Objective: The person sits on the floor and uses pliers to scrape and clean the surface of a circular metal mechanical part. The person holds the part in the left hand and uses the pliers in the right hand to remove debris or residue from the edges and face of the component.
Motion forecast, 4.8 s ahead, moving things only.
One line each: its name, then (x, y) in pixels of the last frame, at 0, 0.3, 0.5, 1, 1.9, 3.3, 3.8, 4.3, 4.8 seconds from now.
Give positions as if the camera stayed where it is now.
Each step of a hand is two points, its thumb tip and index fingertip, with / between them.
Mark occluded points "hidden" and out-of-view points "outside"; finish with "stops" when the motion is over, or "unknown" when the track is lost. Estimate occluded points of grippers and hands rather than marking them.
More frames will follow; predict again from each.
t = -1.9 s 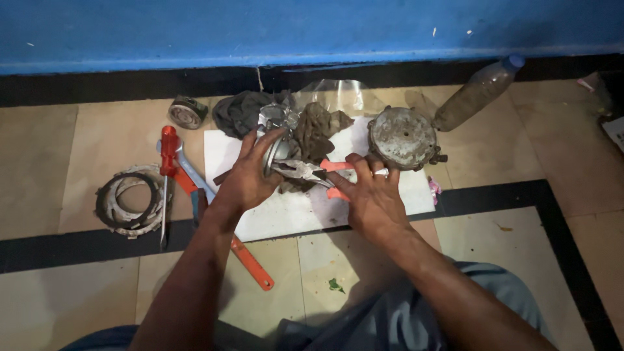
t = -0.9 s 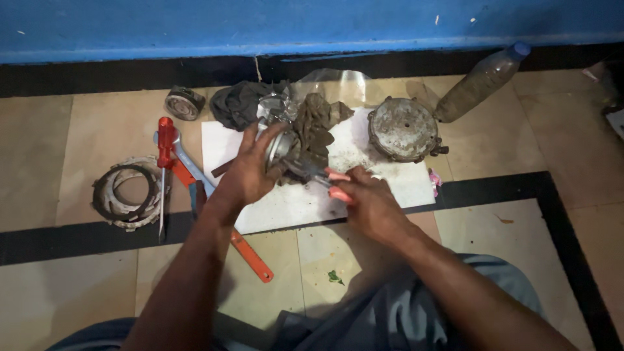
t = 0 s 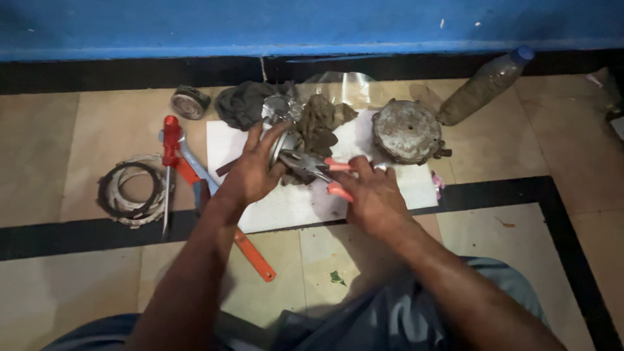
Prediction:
pliers with orange-pink handles: (322, 173) (319, 185) (326, 173) (322, 168) (326, 171) (321, 171) (322, 180) (335, 164) (322, 167)
right hand: (354, 207)/(331, 180) (342, 222)/(322, 205) (352, 206)/(334, 177) (355, 193)/(334, 166) (360, 207)/(337, 175) (356, 200)/(334, 171) (342, 216)/(327, 199) (365, 195)/(346, 166) (357, 194)/(334, 166)

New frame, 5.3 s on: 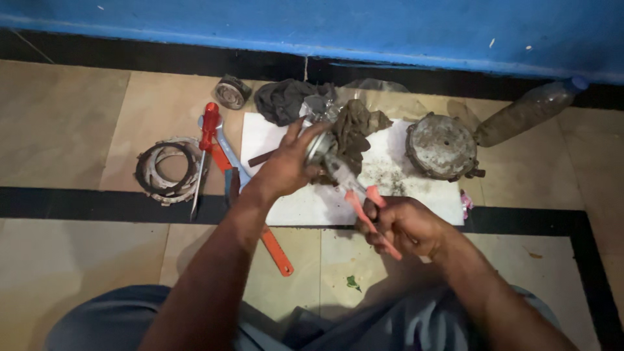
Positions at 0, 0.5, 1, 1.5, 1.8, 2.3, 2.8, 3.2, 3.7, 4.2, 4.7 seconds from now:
pliers with orange-pink handles: (356, 188) (365, 172) (357, 172) (355, 174) (356, 173) (359, 177) (358, 176) (355, 179) (347, 192) (354, 181) (354, 194)
right hand: (373, 229)/(369, 220) (393, 205)/(376, 174) (387, 208)/(371, 174) (387, 207)/(371, 175) (387, 207)/(373, 176) (371, 210)/(363, 202) (384, 213)/(367, 177) (374, 212)/(368, 186) (378, 229)/(351, 222) (376, 217)/(364, 185) (367, 229)/(357, 225)

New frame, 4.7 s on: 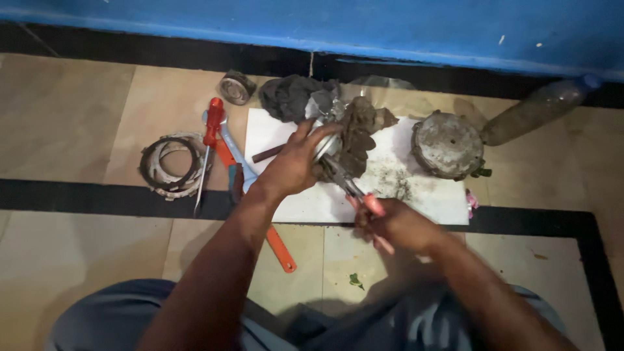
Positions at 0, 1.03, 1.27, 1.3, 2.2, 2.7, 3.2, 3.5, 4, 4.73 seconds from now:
pliers with orange-pink handles: (356, 192) (359, 173) (357, 174) (357, 174) (361, 174) (356, 173) (353, 185) (365, 188) (360, 174) (353, 181)
left hand: (316, 172)/(341, 128) (315, 165)/(329, 121) (316, 167)/(329, 123) (315, 168)/(329, 123) (324, 166)/(329, 121) (320, 170)/(329, 121) (314, 173)/(331, 122) (325, 174)/(329, 120) (325, 173)/(327, 120) (320, 176)/(333, 124)
right hand: (369, 227)/(359, 223) (386, 205)/(370, 173) (382, 206)/(371, 181) (381, 207)/(372, 183) (378, 207)/(368, 179) (381, 205)/(368, 177) (381, 223)/(365, 216) (387, 220)/(364, 196) (390, 211)/(370, 174) (369, 219)/(358, 208)

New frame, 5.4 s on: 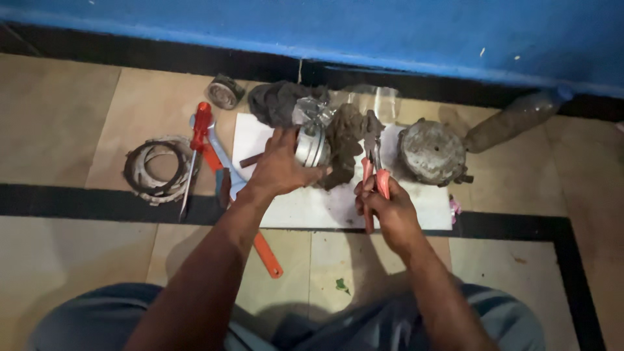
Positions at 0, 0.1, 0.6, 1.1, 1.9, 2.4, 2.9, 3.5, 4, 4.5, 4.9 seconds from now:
round silver metal housing: (310, 145) (311, 148) (288, 138) (344, 165) (289, 120) (305, 124) (316, 135) (301, 122) (303, 123) (293, 119) (301, 118)
pliers with orange-pink handles: (374, 165) (375, 161) (356, 168) (381, 158) (339, 178) (351, 178) (355, 176) (349, 173) (346, 181) (338, 181) (333, 190)
left hand: (327, 172)/(299, 117) (323, 178)/(295, 126) (265, 107)/(276, 111) (330, 143)/(334, 129) (254, 98)/(294, 97) (274, 105)/(315, 109) (292, 103)/(338, 126) (273, 100)/(302, 103) (275, 97)/(307, 103) (270, 100)/(278, 96) (313, 130)/(274, 86)
right hand: (368, 201)/(366, 192) (368, 200)/(369, 191) (347, 192)/(349, 194) (361, 187)/(365, 169) (350, 203)/(341, 179) (354, 193)/(353, 182) (359, 187)/(360, 175) (354, 206)/(348, 179) (351, 209)/(343, 182) (341, 211)/(334, 196) (336, 226)/(330, 212)

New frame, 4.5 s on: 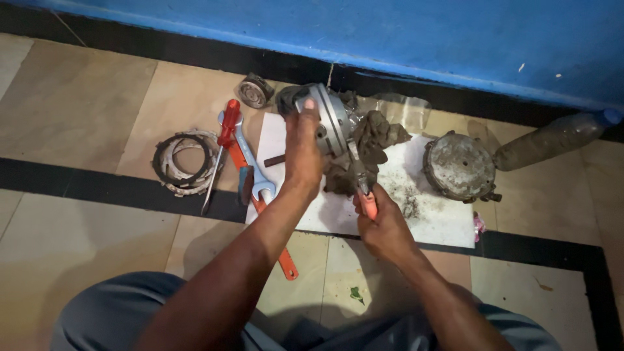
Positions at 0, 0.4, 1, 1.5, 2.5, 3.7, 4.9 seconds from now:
round silver metal housing: (325, 120) (335, 120) (320, 127) (328, 128) (328, 125) (324, 121) (332, 136)
pliers with orange-pink handles: (363, 185) (357, 194) (363, 181) (368, 184) (367, 181) (359, 188) (399, 172)
left hand: (306, 100)/(311, 96) (346, 133)/(312, 86) (291, 104)/(328, 110) (300, 97)/(334, 108) (300, 96)/(335, 109) (313, 103)/(303, 98) (286, 108)/(340, 124)
right hand: (363, 216)/(357, 200) (357, 230)/(351, 216) (370, 212)/(368, 183) (373, 215)/(368, 176) (374, 214)/(368, 175) (360, 219)/(355, 183) (388, 203)/(385, 180)

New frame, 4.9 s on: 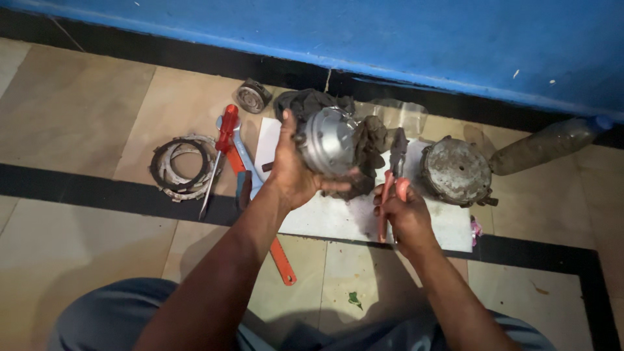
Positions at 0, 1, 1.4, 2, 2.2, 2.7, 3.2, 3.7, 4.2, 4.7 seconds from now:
round silver metal housing: (328, 141) (312, 126) (319, 128) (320, 124) (348, 134) (331, 128) (334, 133) (334, 132) (345, 124) (325, 124)
pliers with orange-pink handles: (395, 176) (373, 186) (369, 189) (364, 195) (357, 201) (371, 193) (371, 194) (370, 194) (363, 200) (371, 192)
left hand: (282, 115)/(336, 130) (276, 93)/(328, 115) (286, 97)/(333, 117) (316, 104)/(317, 89) (357, 164)/(330, 101) (304, 96)/(342, 133) (308, 96)/(344, 135) (310, 101)/(344, 136) (358, 145)/(320, 89) (325, 120)/(309, 104)
right hand: (385, 207)/(382, 184) (377, 207)/(373, 182) (373, 210)/(367, 185) (369, 220)/(364, 204) (351, 233)/(347, 223) (376, 215)/(367, 189) (374, 218)/(361, 189) (376, 217)/(371, 208) (355, 223)/(355, 222) (376, 225)/(361, 196)

